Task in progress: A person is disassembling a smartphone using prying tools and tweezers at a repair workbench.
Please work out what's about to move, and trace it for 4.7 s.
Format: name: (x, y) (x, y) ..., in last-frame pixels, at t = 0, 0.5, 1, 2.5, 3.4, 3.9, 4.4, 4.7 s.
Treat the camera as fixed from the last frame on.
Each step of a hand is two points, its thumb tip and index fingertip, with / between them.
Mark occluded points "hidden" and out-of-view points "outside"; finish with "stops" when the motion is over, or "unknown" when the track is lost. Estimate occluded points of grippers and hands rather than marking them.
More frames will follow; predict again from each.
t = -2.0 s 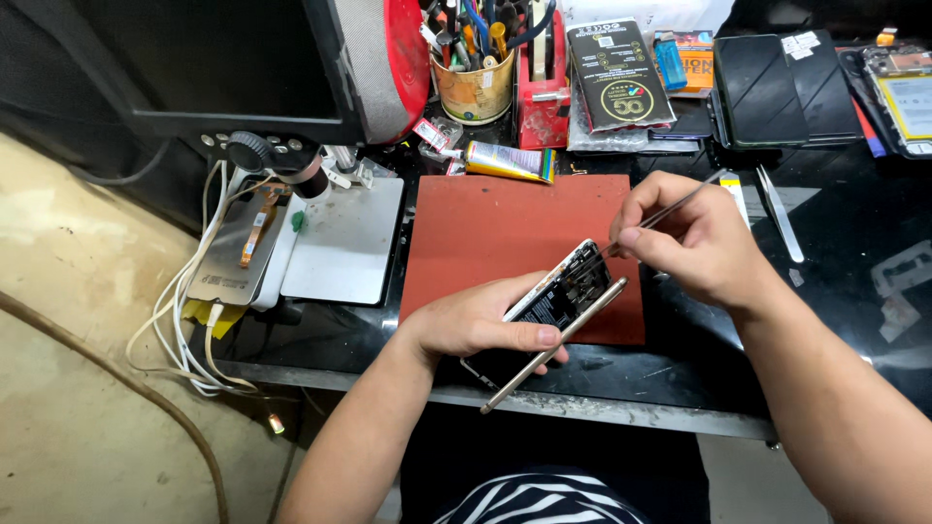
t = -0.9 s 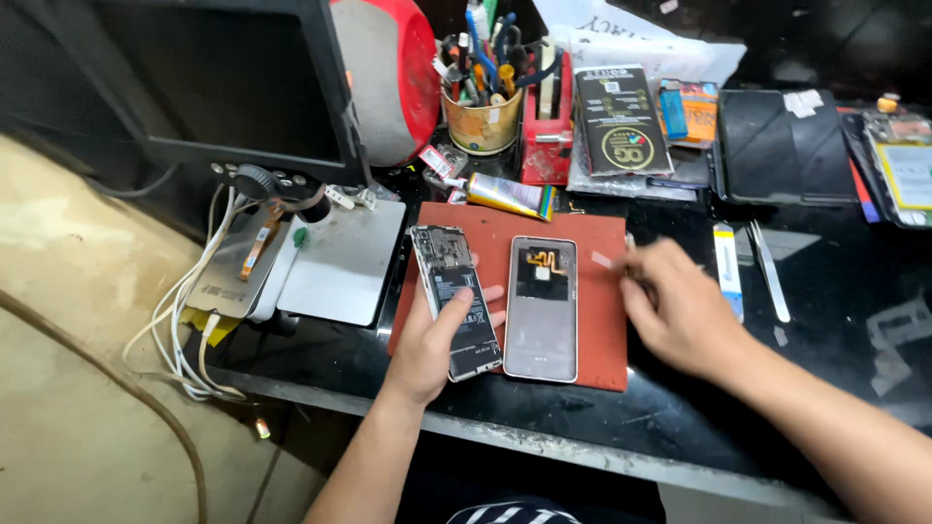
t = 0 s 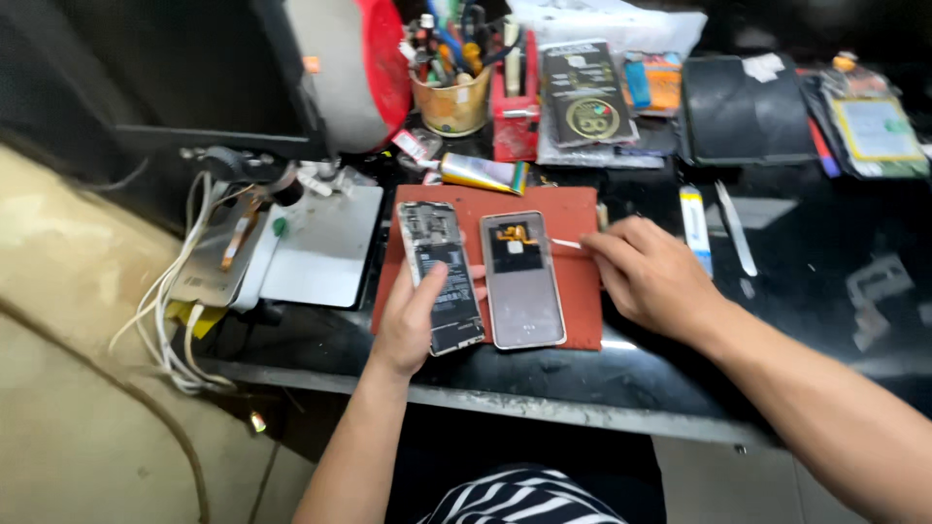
opened smartphone body with exposed battery: (441, 277) (438, 279) (433, 259) (498, 201) (502, 205) (493, 202) (476, 202) (486, 203)
long straight metal tweezers: (600, 249) (607, 257) (645, 223) (648, 238) stops
precision screwdriver: (603, 223) (603, 223) (603, 223) (569, 284) (555, 286) (555, 286) (551, 300) (552, 299)
left hand: (438, 266)/(448, 242) (417, 261)/(436, 240) (402, 259)/(432, 231) (467, 218)/(505, 184) (471, 229)/(493, 189) (460, 222)/(491, 187) (443, 209)/(494, 184) (454, 222)/(499, 192)
right hand: (598, 256)/(589, 243) (601, 257)/(590, 240) (634, 231)/(639, 211) (566, 283)/(556, 275) (563, 282)/(549, 262) (552, 290)/(544, 265) (554, 297)/(541, 289) (550, 299)/(542, 288)

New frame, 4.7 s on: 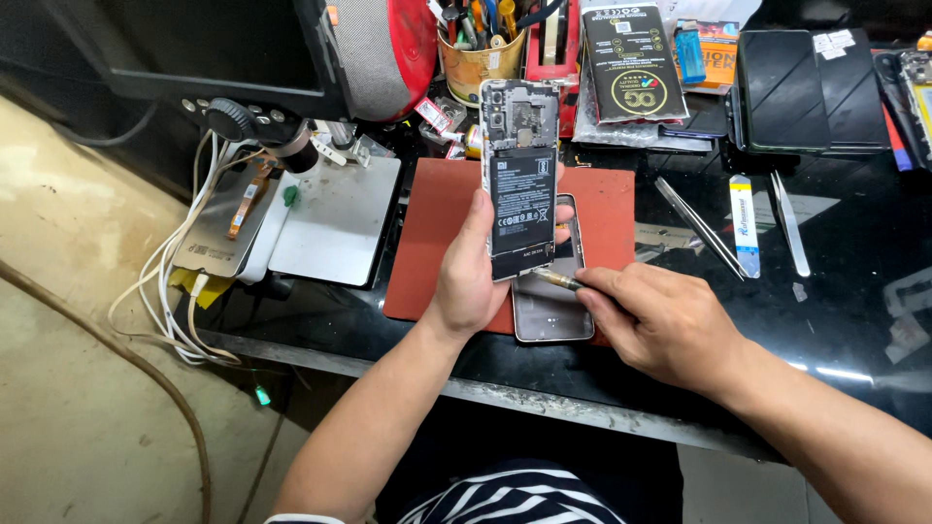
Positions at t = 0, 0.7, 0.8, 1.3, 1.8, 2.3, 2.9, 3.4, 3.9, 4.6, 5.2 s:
opened smartphone body with exposed battery: (520, 179) (536, 182) (534, 181) (530, 180) (523, 179) (519, 180) (539, 184) (534, 184) (532, 183) (508, 181) (509, 181)
precision screwdriver: (590, 291) (586, 290) (585, 290) (591, 288) (589, 292) (585, 295) (582, 296) (583, 294) (586, 294) (592, 293) (605, 279)
left hand: (483, 199)/(534, 167) (507, 218)/(530, 172) (503, 210)/(525, 165) (500, 212)/(521, 166) (492, 212)/(519, 170) (487, 197)/(524, 157) (512, 214)/(528, 163) (506, 215)/(521, 161) (504, 215)/(519, 166) (472, 191)/(523, 158) (471, 190)/(532, 160)
right hand: (586, 290)/(578, 278) (590, 287)/(579, 252) (578, 294)/(569, 272) (578, 295)/(571, 268) (580, 294)/(571, 278) (584, 293)/(574, 284) (573, 307)/(564, 284) (589, 293)/(575, 258) (568, 307)/(566, 260) (586, 292)/(575, 280) (604, 277)/(596, 269)

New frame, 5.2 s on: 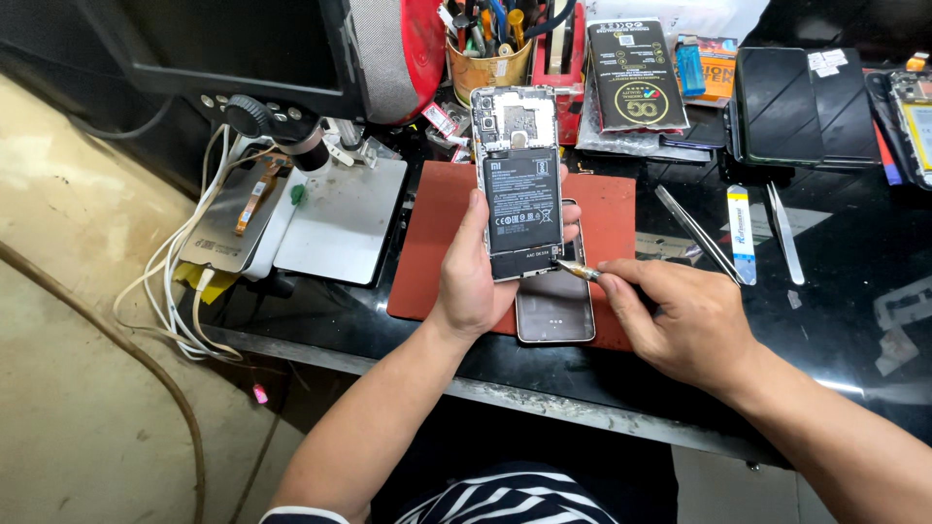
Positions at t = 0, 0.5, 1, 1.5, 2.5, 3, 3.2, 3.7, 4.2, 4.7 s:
opened smartphone body with exposed battery: (518, 183) (549, 194) (557, 195) (561, 194) (562, 192) (553, 189) (552, 192) (551, 191) (552, 191) (537, 188)
precision screwdriver: (609, 281) (588, 295) (590, 294) (591, 296) (591, 297) (590, 293) (589, 296) stops
left hand: (481, 190)/(541, 163) (521, 224)/(541, 176) (533, 230)/(547, 177) (537, 231)/(551, 176) (542, 230)/(555, 165) (535, 219)/(545, 155) (538, 221)/(545, 155) (538, 221)/(545, 156) (537, 218)/(544, 154) (501, 219)/(533, 178)
right hand: (609, 278)/(600, 271) (588, 297)/(577, 284) (592, 296)/(580, 283) (588, 298)/(579, 287) (582, 303)/(576, 278) (587, 295)/(575, 265) (606, 292)/(593, 249) (580, 305)/(575, 263) (577, 305)/(572, 279) (590, 300)/(580, 284)

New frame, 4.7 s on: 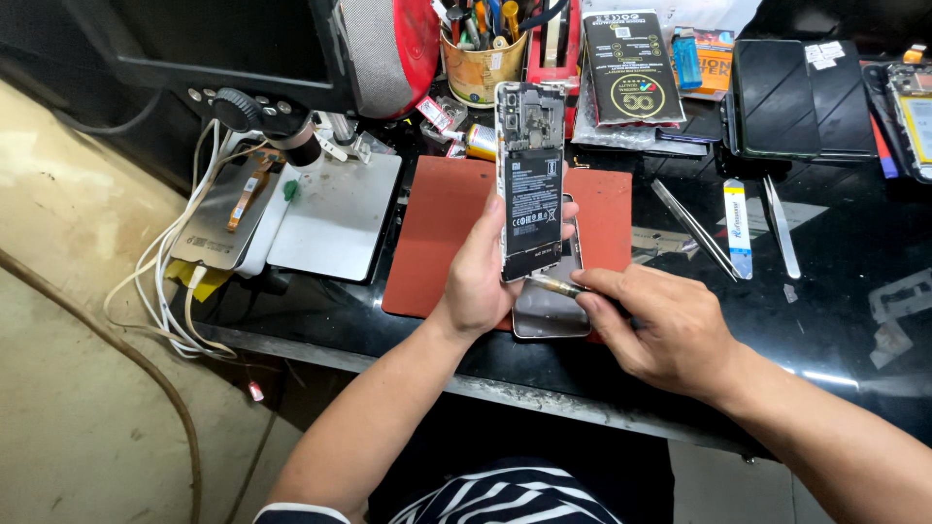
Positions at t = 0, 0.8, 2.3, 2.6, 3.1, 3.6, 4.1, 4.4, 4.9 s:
opened smartphone body with exposed battery: (532, 182) (543, 187) (537, 185) (541, 185) (541, 187) (516, 182) (505, 176) (507, 176) (525, 181)
precision screwdriver: (585, 295) (576, 300) (575, 299) (578, 300) (578, 299) (601, 285) (614, 272) (609, 277) (604, 278)
left hand: (495, 213)/(527, 172) (519, 217)/(532, 168) (523, 209)/(528, 144) (526, 210)/(529, 147) (525, 210)/(530, 150) (480, 191)/(530, 166) (463, 183)/(539, 169) (466, 184)/(540, 168) (491, 201)/(544, 183)
right hand: (584, 294)/(574, 278) (577, 301)/(565, 289) (573, 313)/(567, 283) (572, 311)/(567, 283) (583, 298)/(567, 276) (598, 288)/(588, 273) (623, 272)/(615, 265) (616, 281)/(608, 274) (597, 281)/(602, 273)

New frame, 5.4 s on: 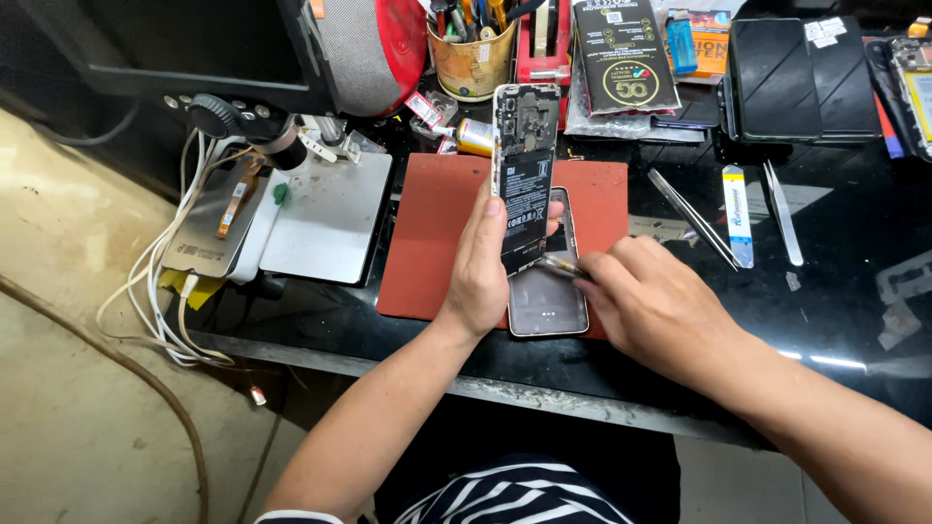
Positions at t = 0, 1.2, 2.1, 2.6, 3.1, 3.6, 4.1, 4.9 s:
opened smartphone body with exposed battery: (524, 179) (523, 178) (524, 180) (523, 180) (526, 181) (520, 177) (520, 176) (493, 171)
left hand: (494, 205)/(514, 159) (490, 207)/(512, 163) (490, 208)/(512, 164) (490, 208)/(511, 165) (491, 209)/(515, 166) (483, 208)/(511, 165) (485, 207)/(510, 165) (460, 198)/(508, 170)

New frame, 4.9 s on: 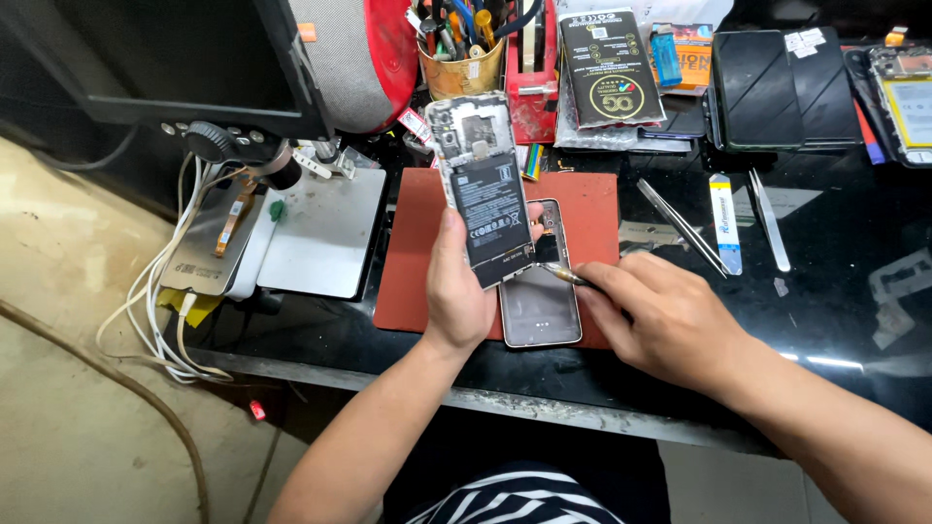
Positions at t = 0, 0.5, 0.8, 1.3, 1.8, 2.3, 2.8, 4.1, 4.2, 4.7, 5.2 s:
opened smartphone body with exposed battery: (484, 189) (478, 189) (465, 185) (467, 186) (468, 187) (479, 190) (482, 192) (480, 167) (480, 166) (483, 165) (512, 173)
precision screwdriver: (594, 287) (614, 278) (605, 273) (585, 294) (585, 296) (571, 299) (588, 284) (585, 266) (587, 260) (584, 255) (586, 264)
left hand: (451, 217)/(498, 187) (436, 206)/(508, 181) (422, 202)/(496, 176) (433, 210)/(472, 171) (432, 206)/(473, 170) (442, 204)/(492, 179) (446, 202)/(502, 173) (444, 186)/(502, 156) (447, 185)/(506, 153) (452, 190)/(505, 151) (473, 206)/(517, 170)
right hand: (581, 291)/(577, 274) (619, 285)/(606, 260) (611, 293)/(599, 263) (575, 292)/(571, 277) (571, 307)/(560, 293) (564, 307)/(573, 288) (587, 287)/(570, 265) (581, 267)/(578, 254) (584, 259)/(579, 248) (583, 257)/(579, 246) (569, 269)/(572, 236)

